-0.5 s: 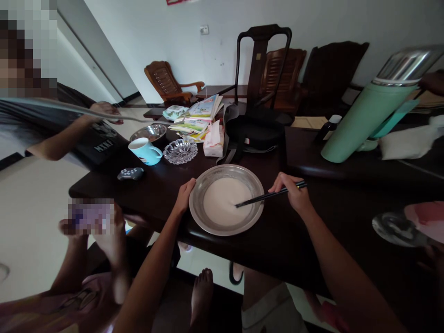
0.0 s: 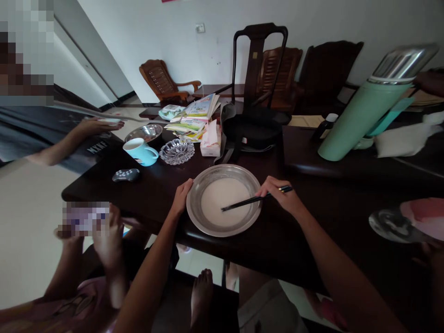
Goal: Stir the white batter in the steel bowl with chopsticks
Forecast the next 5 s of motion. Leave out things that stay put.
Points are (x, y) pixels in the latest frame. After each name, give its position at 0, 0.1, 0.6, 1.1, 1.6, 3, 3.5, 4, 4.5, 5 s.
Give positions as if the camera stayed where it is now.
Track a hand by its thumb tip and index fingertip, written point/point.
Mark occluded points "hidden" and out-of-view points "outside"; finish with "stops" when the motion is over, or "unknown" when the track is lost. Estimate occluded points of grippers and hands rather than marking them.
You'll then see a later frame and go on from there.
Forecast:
pair of black chopsticks: (257, 199) (251, 196) (256, 192) (266, 190) (273, 194) (253, 196) (271, 193) (265, 198) (254, 194) (271, 192)
right hand: (265, 183)/(263, 197) (259, 187)/(258, 197) (263, 185)/(260, 195) (269, 179)/(266, 193) (278, 176)/(273, 195) (262, 187)/(260, 198) (270, 179)/(268, 194) (271, 180)/(268, 197) (263, 185)/(261, 196) (271, 178)/(269, 193)

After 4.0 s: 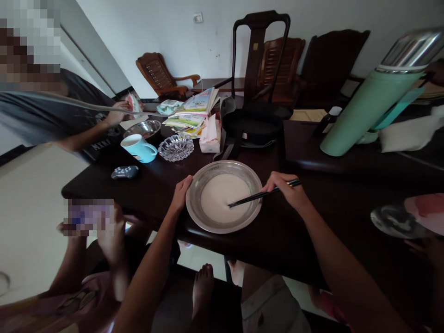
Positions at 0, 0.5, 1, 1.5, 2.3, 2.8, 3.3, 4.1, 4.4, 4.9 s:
pair of black chopsticks: (264, 193) (253, 190) (270, 188) (255, 196) (255, 189) (271, 189) (253, 194) (254, 188) (253, 193) (265, 186)
right hand: (270, 175)/(268, 192) (262, 181)/(261, 192) (271, 174)/(269, 189) (265, 180)/(264, 194) (264, 179)/(262, 190) (270, 173)/(269, 189) (264, 179)/(263, 192) (263, 179)/(262, 190) (264, 178)/(263, 192) (268, 175)/(266, 189)

